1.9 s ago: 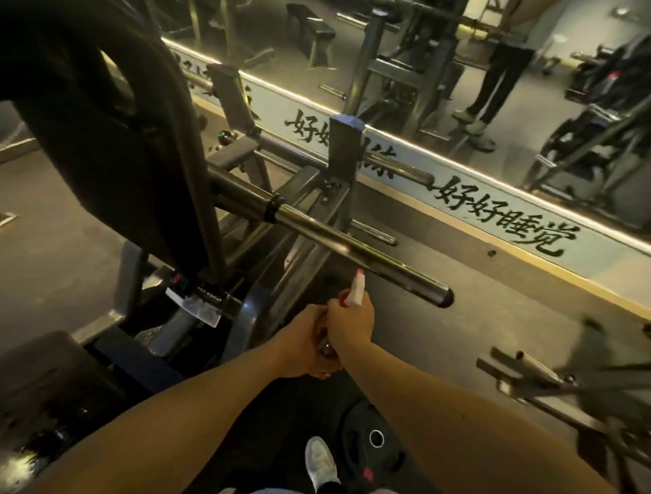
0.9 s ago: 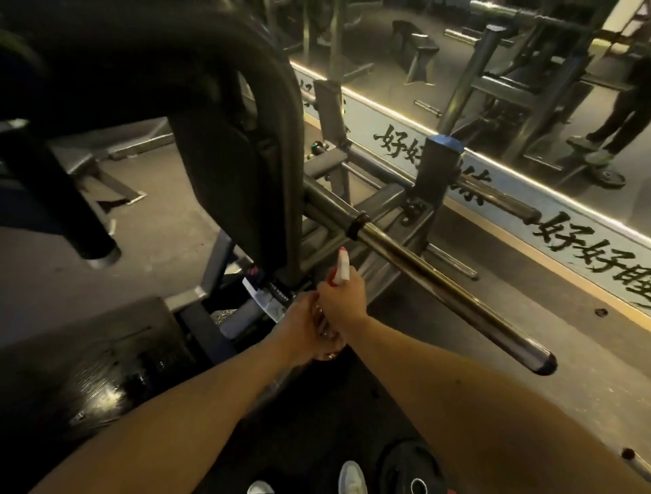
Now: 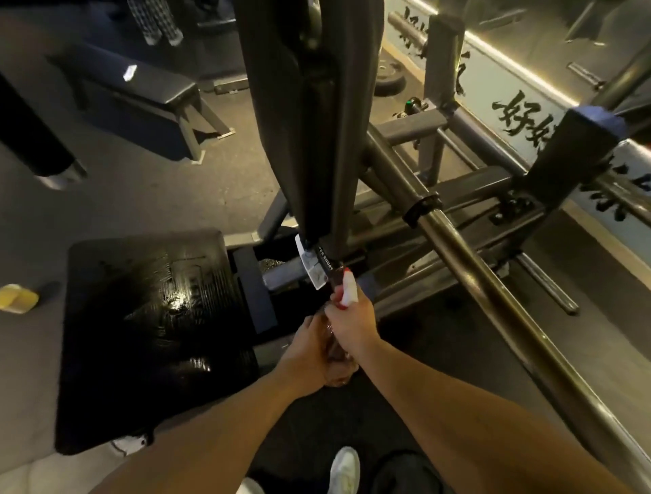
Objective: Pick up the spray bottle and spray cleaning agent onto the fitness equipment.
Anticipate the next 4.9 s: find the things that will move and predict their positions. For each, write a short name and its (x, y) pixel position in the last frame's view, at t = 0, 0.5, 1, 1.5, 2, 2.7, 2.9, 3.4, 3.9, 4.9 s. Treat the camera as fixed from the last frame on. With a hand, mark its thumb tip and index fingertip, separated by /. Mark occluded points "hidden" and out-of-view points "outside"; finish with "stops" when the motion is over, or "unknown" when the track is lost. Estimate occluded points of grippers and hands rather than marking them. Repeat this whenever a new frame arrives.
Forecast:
clear spray bottle with white and red trigger: (342, 321) (359, 321) (366, 315) (348, 356) (331, 371) (282, 392) (252, 404) (170, 426) (127, 398) (202, 309)
left hand: (352, 363)/(334, 321) (368, 360)/(357, 318) (372, 352)/(361, 306) (350, 387)/(344, 352) (340, 401)/(329, 369) (296, 411)/(279, 389) (269, 419)/(248, 401) (196, 439)/(170, 427) (148, 414)/(128, 397) (216, 323)/(200, 309)
right hand: (329, 309)/(333, 296) (351, 305)/(363, 288) (361, 302)/(375, 282) (341, 346)/(343, 334) (323, 363)/(326, 355) (270, 387)/(271, 374) (239, 398)/(240, 391) (156, 427)/(154, 419) (114, 399)/(112, 392) (192, 306)/(191, 301)

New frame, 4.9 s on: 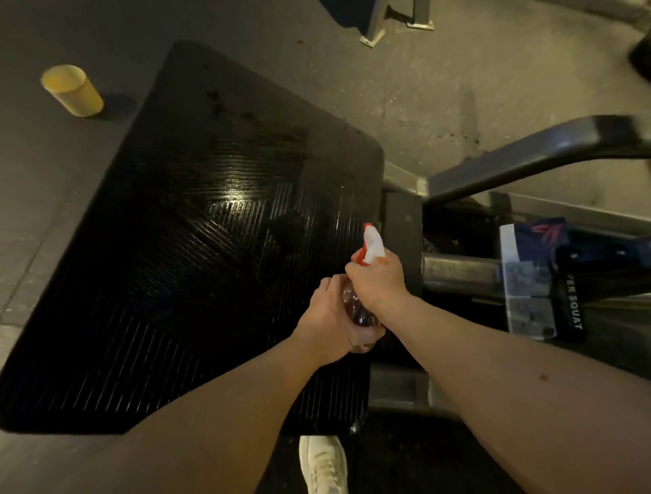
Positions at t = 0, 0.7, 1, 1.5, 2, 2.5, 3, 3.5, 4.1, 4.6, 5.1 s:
clear spray bottle with white and red trigger: (365, 283) (286, 279) (316, 437) outside hidden hidden hidden hidden hidden hidden hidden
left hand: (386, 333)/(354, 276) (316, 337)/(279, 276) outside/(307, 414) outside unknown
right hand: (350, 265)/(354, 255) (268, 266)/(271, 244) (294, 416)/(309, 371) outside unknown

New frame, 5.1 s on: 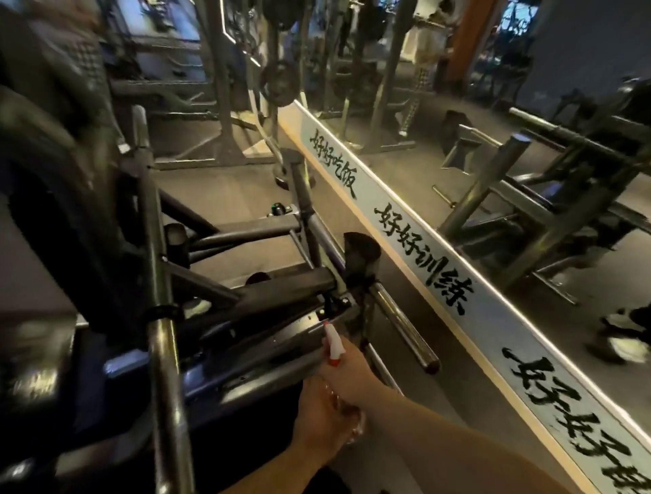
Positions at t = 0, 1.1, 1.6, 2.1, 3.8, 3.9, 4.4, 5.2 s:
clear spray bottle with white and red trigger: (339, 382) (288, 342) (271, 322) (271, 306) (310, 337) (301, 339) (340, 329) (288, 380)
left hand: (366, 414)/(343, 370) (328, 352)/(283, 341) (306, 330)/(265, 327) (307, 316)/(262, 313) (329, 348)/(310, 338) (322, 350)/(303, 342) (355, 350)/(337, 330) (312, 388)/(286, 382)
right hand: (317, 366)/(318, 339) (272, 339)/(265, 327) (250, 320)/(241, 304) (249, 304)/(245, 295) (300, 331)/(298, 322) (290, 334)/(287, 321) (332, 323)/(333, 313) (276, 380)/(272, 365)

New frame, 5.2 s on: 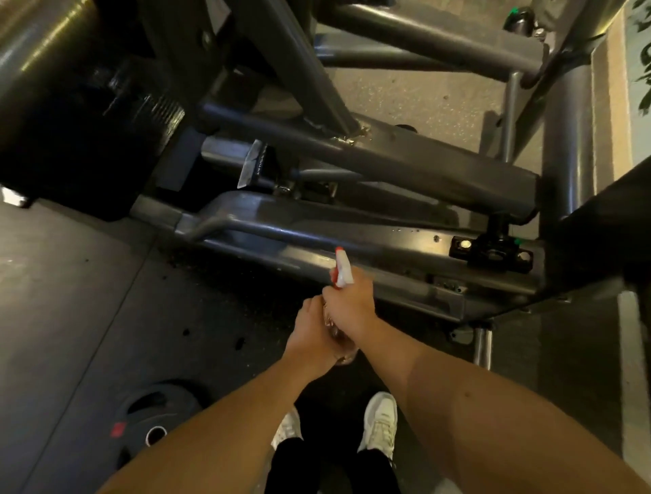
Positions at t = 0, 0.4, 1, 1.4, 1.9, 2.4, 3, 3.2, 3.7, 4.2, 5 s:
clear spray bottle with white and red trigger: (339, 303) (271, 290) (262, 308) (270, 306) (299, 316) (345, 333) (395, 346) (406, 348) (365, 320) (300, 303) (396, 351)
left hand: (363, 345)/(336, 300) (300, 321)/(271, 287) (284, 329)/(258, 306) (288, 324)/(267, 302) (307, 339)/(294, 313) (351, 361)/(341, 329) (396, 373)/(390, 341) (405, 373)/(400, 341) (370, 342)/(358, 314) (311, 322)/(295, 302) (390, 378)/(393, 345)
right hand: (323, 289)/(331, 264) (254, 280)/(259, 266) (248, 300)/(254, 282) (258, 297)/(261, 288) (288, 305)/(293, 291) (340, 320)/(346, 312) (394, 332)/(412, 316) (404, 333)/(421, 318) (359, 308)/(368, 290) (291, 295)/(291, 284) (397, 338)/(413, 323)

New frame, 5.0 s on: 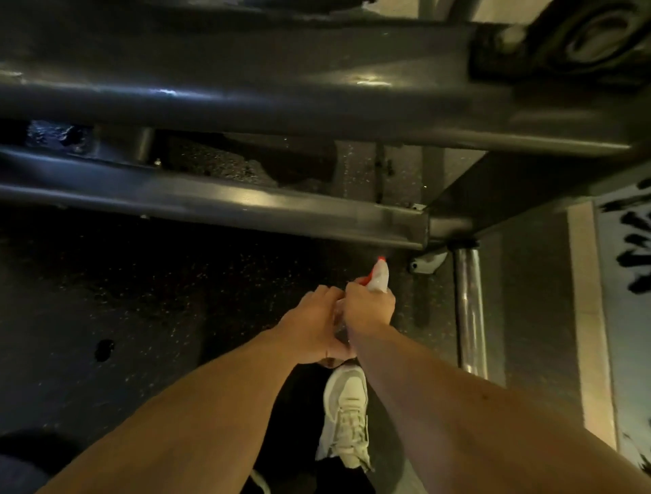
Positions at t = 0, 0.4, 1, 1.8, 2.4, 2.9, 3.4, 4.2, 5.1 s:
clear spray bottle with white and red trigger: (357, 309) (425, 331) (499, 385) (455, 461) (606, 454) hidden hidden hidden hidden
left hand: (355, 354)/(350, 300) (400, 381)/(413, 308) (475, 440)/(481, 356) outside/(441, 428) outside/(548, 392) unknown
right hand: (355, 288)/(376, 259) (422, 304)/(449, 284) (488, 359)/(520, 344) (455, 438)/(473, 402) (600, 422)/outside unknown

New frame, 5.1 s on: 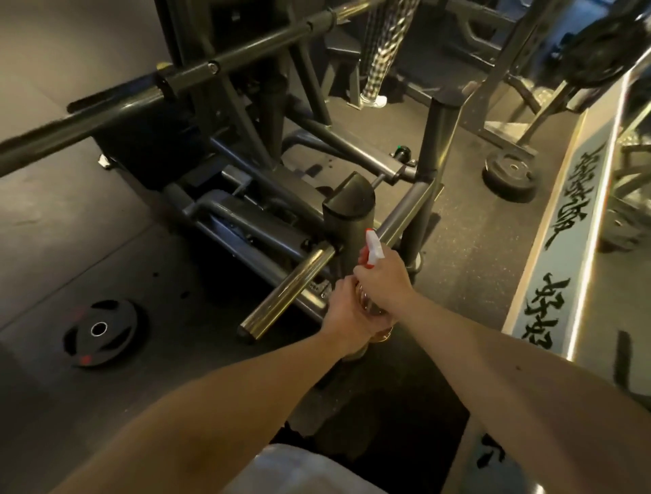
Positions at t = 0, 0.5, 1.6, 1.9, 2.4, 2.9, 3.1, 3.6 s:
clear spray bottle with white and red trigger: (372, 286) (408, 262) (396, 336) (387, 354) (380, 369) (372, 376) (363, 382) (377, 363)
left hand: (397, 319)/(367, 282) (440, 281)/(393, 262) (422, 349)/(385, 333) (408, 369)/(379, 350) (396, 384)/(373, 371) (390, 388)/(365, 375) (381, 387)/(362, 386) (402, 366)/(371, 360)
right hand: (354, 265)/(361, 244) (389, 249)/(396, 239) (383, 327)/(385, 320) (376, 344)/(374, 331) (371, 358)/(370, 346) (361, 370)/(357, 357) (353, 375)/(350, 370) (365, 357)/(357, 344)

